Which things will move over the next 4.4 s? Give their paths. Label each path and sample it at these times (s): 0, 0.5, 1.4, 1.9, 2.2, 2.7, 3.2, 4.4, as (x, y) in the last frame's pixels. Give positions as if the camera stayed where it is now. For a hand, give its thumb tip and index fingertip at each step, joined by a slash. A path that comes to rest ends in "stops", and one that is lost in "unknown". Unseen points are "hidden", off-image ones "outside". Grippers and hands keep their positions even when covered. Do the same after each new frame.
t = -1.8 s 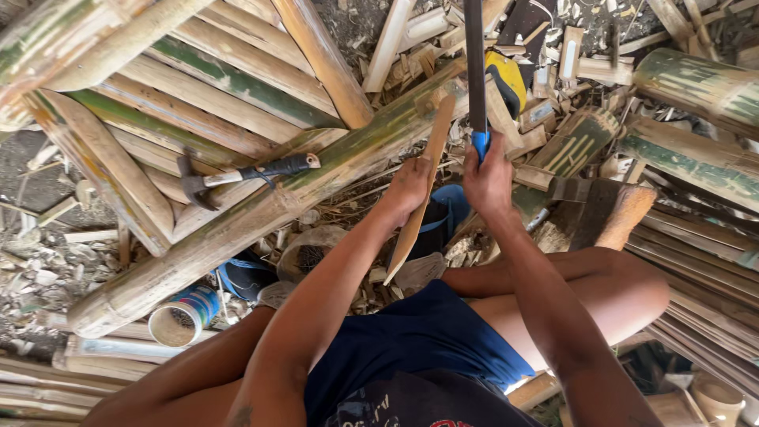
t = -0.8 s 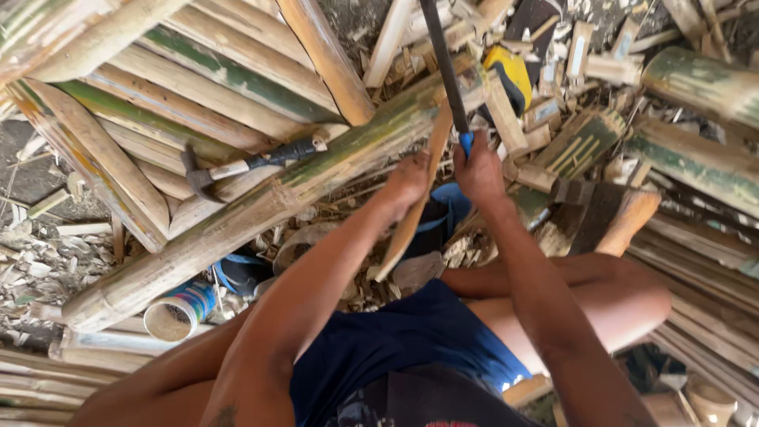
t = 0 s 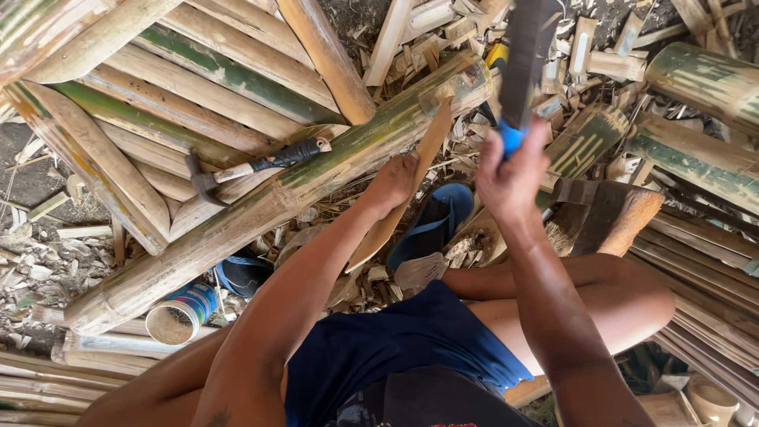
machete with blue handle: (522, 71) (480, 75) (445, 87) (463, 86) (466, 88) (465, 89) (464, 91) (506, 103)
pointed bamboo slat: (407, 187) (400, 181) (368, 133) (291, 73) (304, 69) (312, 69) (314, 72) (396, 192)
left hand: (414, 154)/(414, 178) (403, 153)/(403, 175) (394, 142)/(376, 144) (260, 87)/(306, 67) (271, 83)/(319, 64) (282, 84)/(326, 68) (285, 81)/(325, 67) (433, 155)/(425, 159)
right hand: (490, 137)/(506, 133) (470, 137)/(483, 132) (470, 139)/(486, 134) (458, 137)/(481, 133) (457, 138)/(477, 136) (452, 137)/(467, 137) (450, 140)/(469, 134) (474, 176)/(492, 154)

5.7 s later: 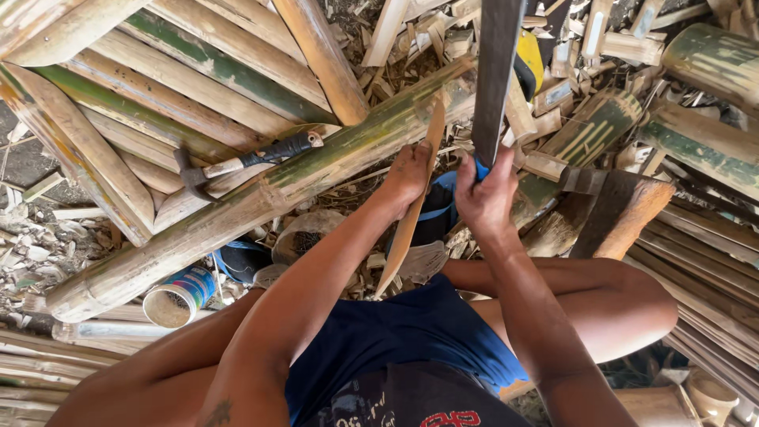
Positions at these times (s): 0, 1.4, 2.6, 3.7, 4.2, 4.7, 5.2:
machete with blue handle: (493, 89) (494, 89) (449, 64) (454, 89) (491, 93) stops
pointed bamboo slat: (415, 199) (396, 194) (399, 187) (319, 101) (272, 51) (247, 25) (246, 44)
left hand: (423, 144)/(426, 156) (434, 167)/(426, 156) (427, 168)/(412, 141) (354, 135)/(370, 96) (276, 83)/(318, 75) (293, 90)/outside (291, 93)/(279, 2)
right hand: (464, 154)/(480, 147) (463, 151)/(483, 143) (452, 135)/(467, 128) (468, 135)/(478, 134) (375, 118)/(380, 101) (334, 124)/(340, 110) (343, 119)/(338, 102)

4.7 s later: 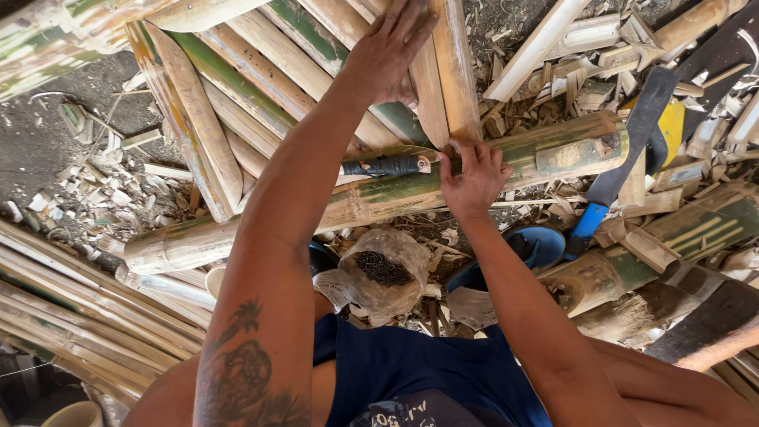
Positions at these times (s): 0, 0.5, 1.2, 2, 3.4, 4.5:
pointed bamboo slat: (425, 65) (416, 83) (339, 177) (339, 177) (386, 8) (386, 21)
claw hammer: (362, 168) (362, 168) (350, 168) (434, 183) outside outside
left hand: (406, 107)/(430, 13) (403, 110)/(427, 18) (330, 153)/(317, 127) (380, 269)/(386, 269) outside outside
right hand: (443, 155)/(454, 143) (456, 154)/(458, 137) (365, 194)/(359, 161) (436, 202)/(442, 183) (478, 9)/outside (440, 17)/outside

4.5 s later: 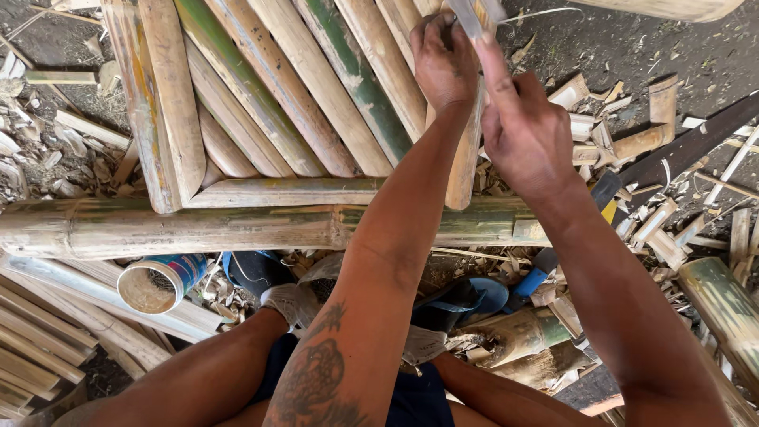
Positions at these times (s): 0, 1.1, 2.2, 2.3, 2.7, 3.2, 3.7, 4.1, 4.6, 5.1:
pointed bamboo slat: (445, 77) (453, 74) (454, 80) (455, 81) (445, 110) (442, 116) (442, 116) (442, 116) (441, 109) (440, 109)
claw hammer: (496, 71) (508, 75) (504, 70) (501, 87) (506, 90) (467, 234) (464, 257) (463, 249) (488, 234) (464, 231)
left hand: (456, 27)/(449, 24) (443, 40)/(430, 12) (434, 45)/(408, 6) (434, 43)/(408, 3) (438, 39)/(425, 9) (334, 300)/(341, 289) (334, 319)/(339, 311) (414, 170)/(413, 164) (443, 162)/(435, 157) (442, 161)/(434, 138)
right hand: (491, 90)/(492, 34) (503, 99)/(507, 46) (499, 104)/(508, 52) (499, 105)/(503, 59) (499, 115)/(510, 61) (462, 241)/(477, 205) (468, 245)/(488, 216) (456, 257)/(471, 228) (487, 258)/(496, 222) (469, 249)/(464, 216)

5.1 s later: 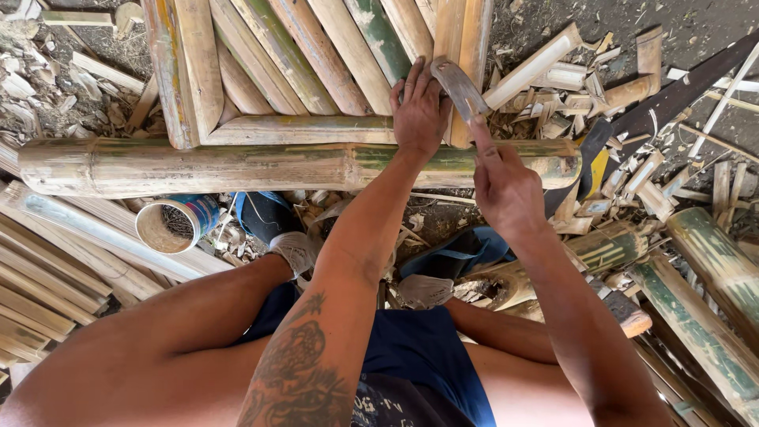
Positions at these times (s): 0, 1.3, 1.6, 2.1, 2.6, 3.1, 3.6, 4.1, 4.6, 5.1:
claw hammer: (479, 130) (473, 128) (479, 130) (486, 132) (469, 122) (488, 139) (476, 126) (491, 147) (488, 135) (493, 134)
left hand: (449, 96)/(441, 74) (450, 97)/(444, 98) (450, 100)/(446, 104) (452, 98)/(448, 95) (444, 89)/(429, 52) (454, 130)/(433, 63) stops
right hand: (481, 159)/(479, 117) (479, 162)/(478, 117) (484, 162)/(486, 121) (478, 158)/(480, 116) (474, 162)/(474, 118) (481, 163)/(486, 122) (484, 159)/(479, 119) (490, 154)/(494, 116) (487, 161)/(492, 122) (486, 163)/(494, 125)

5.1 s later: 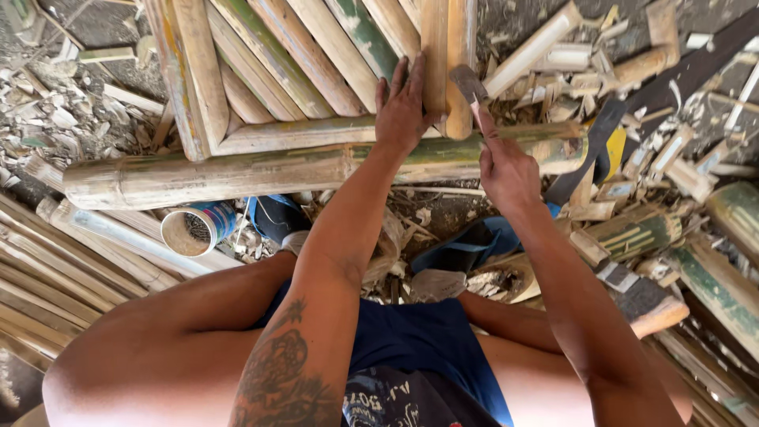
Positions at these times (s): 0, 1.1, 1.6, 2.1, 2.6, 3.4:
pointed bamboo slat: (434, 42) (450, 35) stops
claw hammer: (483, 119) (610, 181) (625, 190) (602, 210) (614, 188) hidden
bamboo frame with diagonal slats: (318, 53) (318, 53) (342, 36) (343, 42) (340, 53) (448, 113)
short green bamboo piece: (629, 232) (629, 232) (629, 232) (629, 232) (629, 232) (677, 244)
left hand: (445, 121)/(416, 54) (520, 147)/(529, 129) (555, 175)/(561, 148) (573, 142)/(556, 145) (558, 144)/(551, 134) (693, 271)/(756, 281)
right hand: (480, 149)/(482, 110) (588, 197)/(604, 185) (604, 204)/(620, 191) (589, 222)/(611, 214) (598, 204)/(622, 189) (737, 303)/outside

